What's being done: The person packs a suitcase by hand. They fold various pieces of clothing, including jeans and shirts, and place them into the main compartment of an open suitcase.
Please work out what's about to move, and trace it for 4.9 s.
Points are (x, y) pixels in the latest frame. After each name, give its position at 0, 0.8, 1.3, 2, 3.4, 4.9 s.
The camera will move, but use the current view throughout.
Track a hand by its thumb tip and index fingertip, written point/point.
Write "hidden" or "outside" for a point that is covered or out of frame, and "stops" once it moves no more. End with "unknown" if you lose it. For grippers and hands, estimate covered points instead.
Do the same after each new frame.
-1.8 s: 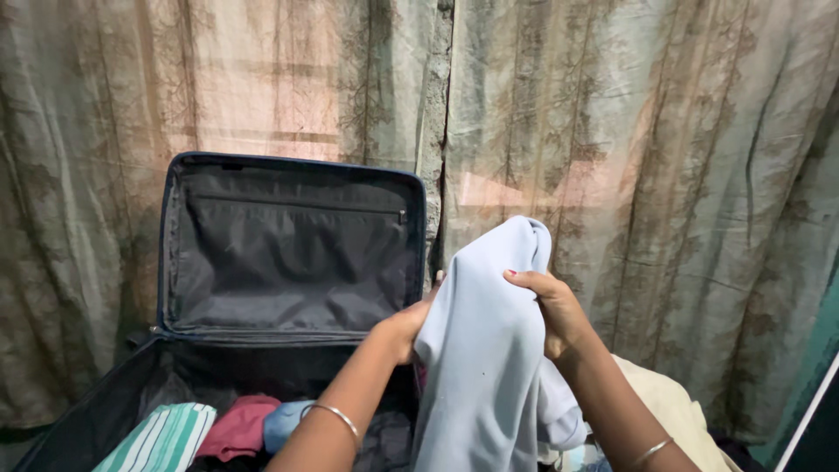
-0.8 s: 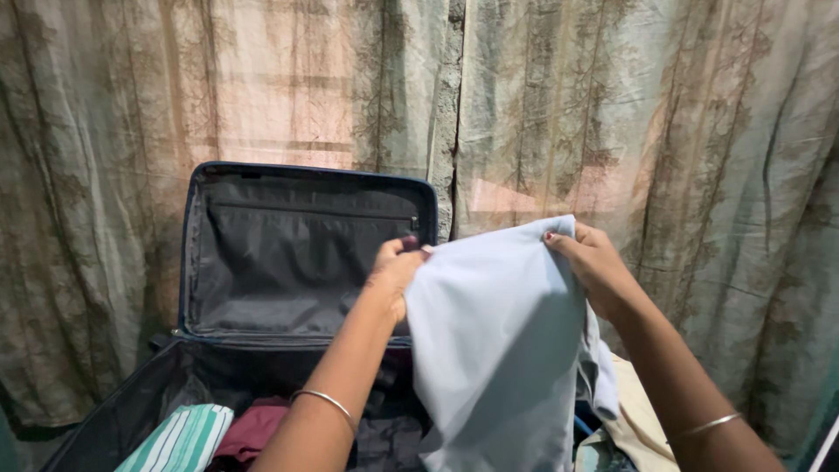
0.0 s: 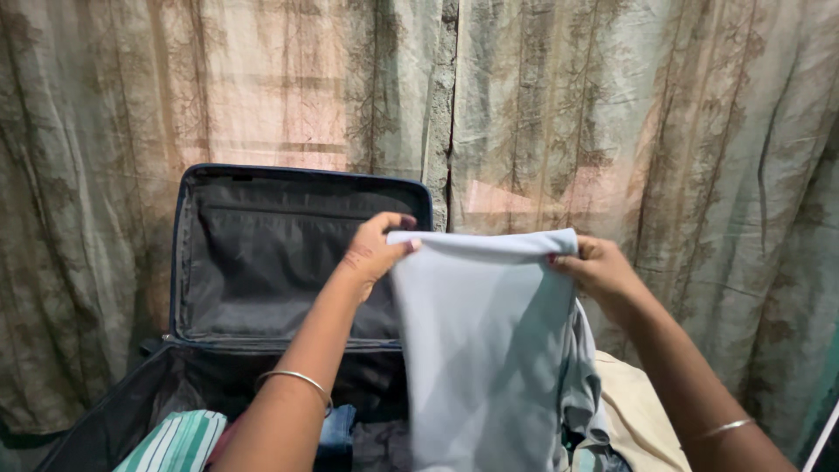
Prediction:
light blue garment: (492, 351) (516, 321) (498, 349) (487, 352) (487, 368) (483, 314)
left hand: (426, 254)/(421, 230) (447, 213)/(430, 207) (458, 230)/(445, 231) (470, 233)/(452, 237) (455, 277)/(473, 301) (456, 275)/(450, 258)
right hand: (549, 265)/(539, 250) (611, 225)/(616, 205) (517, 234)/(501, 238) (494, 267)/(504, 260) (501, 304)/(493, 303) (516, 302)/(507, 283)

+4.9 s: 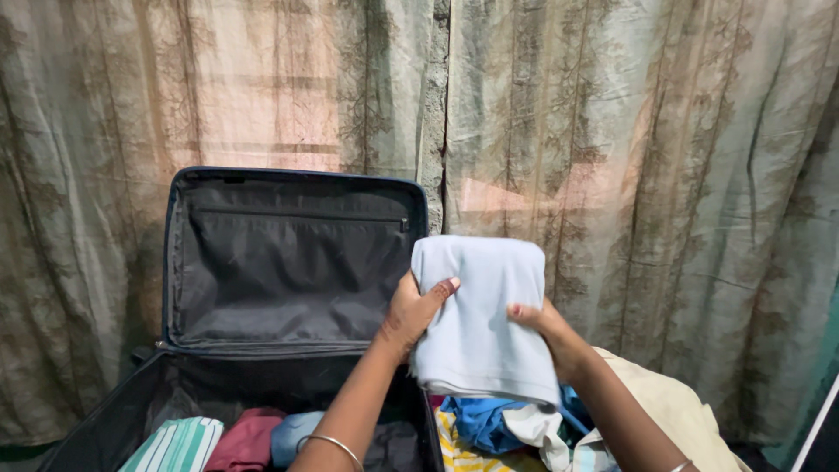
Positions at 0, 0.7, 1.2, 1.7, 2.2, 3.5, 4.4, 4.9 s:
light blue garment: (481, 319) (466, 325) (468, 303) (435, 306) (430, 331) (379, 399) (376, 410) (386, 422)
left hand: (453, 280)/(447, 262) (468, 308)/(474, 297) (408, 293)/(445, 289) (410, 292)/(425, 291) (391, 308)/(419, 308) (382, 419)/(368, 398) (367, 424)/(364, 399) (362, 349)/(365, 347)
right hand: (514, 307)/(505, 287) (485, 294)/(464, 260) (423, 351)/(422, 301) (450, 299)/(468, 267) (458, 317)/(444, 327) (401, 411)/(403, 404) (377, 413)/(406, 395) (397, 354)/(394, 354)

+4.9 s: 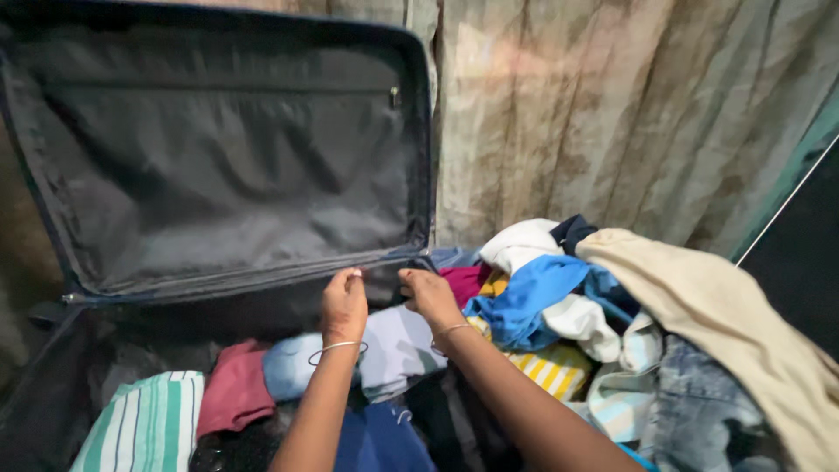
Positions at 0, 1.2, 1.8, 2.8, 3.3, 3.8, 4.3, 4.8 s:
cream shirt with teddy bear print: (708, 315) (693, 342) (681, 298) (602, 272) (611, 242) (620, 208) (665, 210) (672, 250)
left hand: (357, 276)/(357, 272) (660, 292)/(633, 291) (682, 139)/(674, 147) (591, 124)/(607, 142) (587, 222)/(553, 134) (488, 53)/(494, 71) (636, 89)/(599, 91) (704, 87)/(653, 119)
right hand: (409, 276)/(400, 276) (663, 219)/(663, 225) (811, 153)/(737, 165) (737, 311)/(698, 168) (693, 73)/(684, 60) outside outside outside/(800, 85)

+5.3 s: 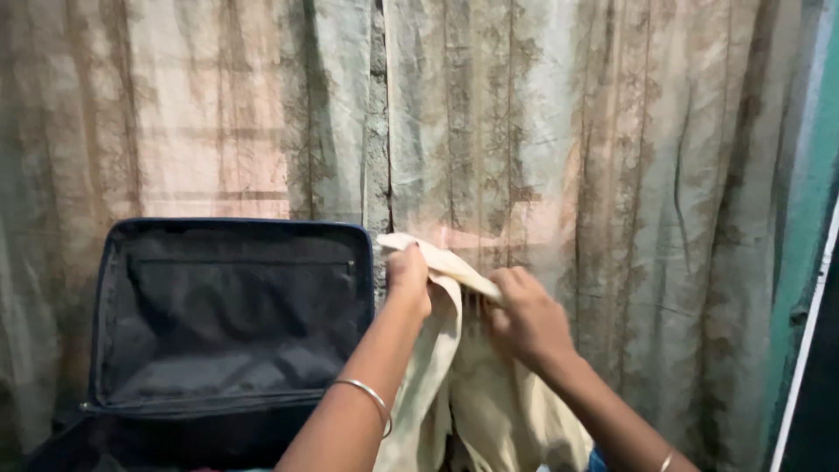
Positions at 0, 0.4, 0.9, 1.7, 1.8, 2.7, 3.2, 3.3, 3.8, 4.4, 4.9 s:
cream shirt with teddy bear print: (465, 380) (436, 359) (407, 381) (437, 337) (451, 354) (449, 390) (388, 420) (376, 411) (333, 412) (413, 371) (431, 398)
left hand: (418, 243)/(432, 249) (369, 213)/(385, 215) (347, 229)/(367, 236) (330, 290)/(326, 291) (335, 297)/(311, 306) (462, 384)/(445, 372) (367, 278)/(384, 291) (341, 281)/(357, 294) (293, 280)/(307, 290) (299, 256)/(299, 273) (404, 308)/(408, 321)
right hand: (498, 307)/(490, 280) (505, 327)/(471, 314) (418, 426)/(448, 420) (581, 231)/(581, 230) (573, 228)/(577, 220) (545, 276)/(537, 263) (420, 391)/(412, 372) (440, 384)/(437, 345) outside (532, 337)/(532, 333) (600, 411)/(597, 406)

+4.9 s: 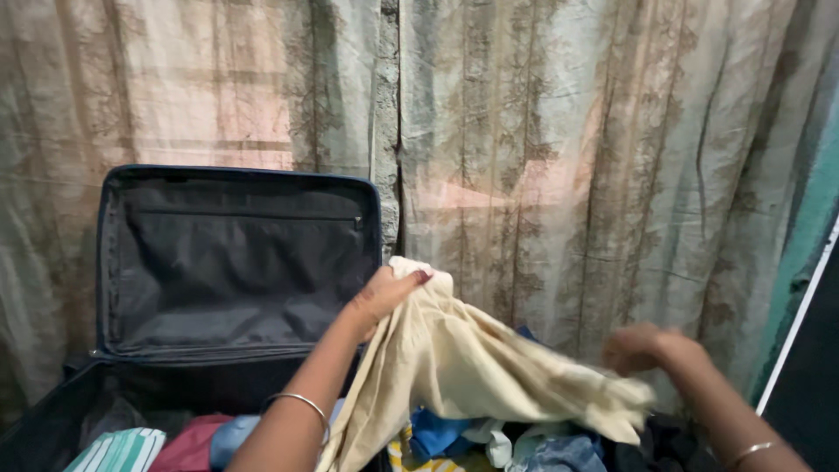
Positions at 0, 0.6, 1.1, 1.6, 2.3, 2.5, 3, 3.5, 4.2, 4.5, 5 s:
cream shirt with teddy bear print: (452, 361) (464, 375) (463, 379) (455, 343) (429, 353) (426, 345) (444, 373) (428, 368) (422, 376) (413, 368) (388, 372)
left hand: (427, 271)/(429, 283) (426, 325)/(429, 327) (415, 303)/(425, 316) (391, 331)/(394, 340) (371, 297)/(377, 312) (362, 288)/(372, 296) (379, 293)/(378, 282) (360, 289)/(358, 276) (378, 336)/(374, 304) (365, 294)/(367, 293) (379, 290)/(369, 298)
right hand: (617, 376)/(613, 370) (461, 332)/(473, 329) (469, 336)/(456, 342) (479, 306)/(496, 267) (485, 269)/(539, 235) (513, 241)/(575, 202) (512, 335)/(533, 329) (474, 325)/(452, 336) (471, 328)/(475, 310) (376, 412)/(382, 383) (436, 439)/(404, 380)

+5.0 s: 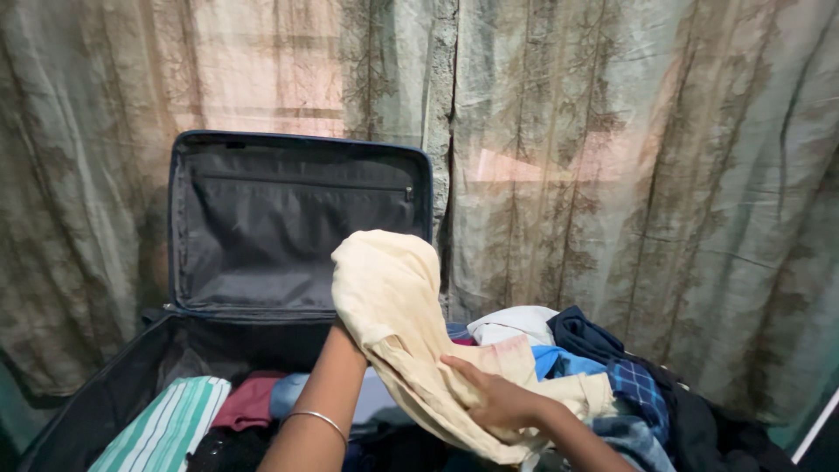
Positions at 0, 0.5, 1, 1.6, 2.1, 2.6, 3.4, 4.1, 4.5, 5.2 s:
cream shirt with teddy bear print: (426, 347) (415, 352) (422, 332) (484, 354) (513, 326) (516, 304) (509, 323) (511, 332) (517, 336) (531, 333)
left hand: (421, 266)/(411, 274) (389, 256)/(379, 264) (400, 226)/(394, 215) (424, 282)/(422, 299) (462, 224)/(480, 229) (463, 219)/(489, 233) (466, 250)/(480, 237) (443, 218)/(447, 216) (451, 224)/(466, 223) (492, 243)/(521, 261)
right hand: (470, 415)/(440, 354) (565, 347)/(568, 332) (396, 420)/(380, 361) (521, 287)/(502, 287) (560, 236)/(544, 235) (589, 204)/(572, 202) (574, 248)/(574, 239) (597, 244)/(589, 234) (599, 245)/(580, 231) (569, 246)/(559, 239)

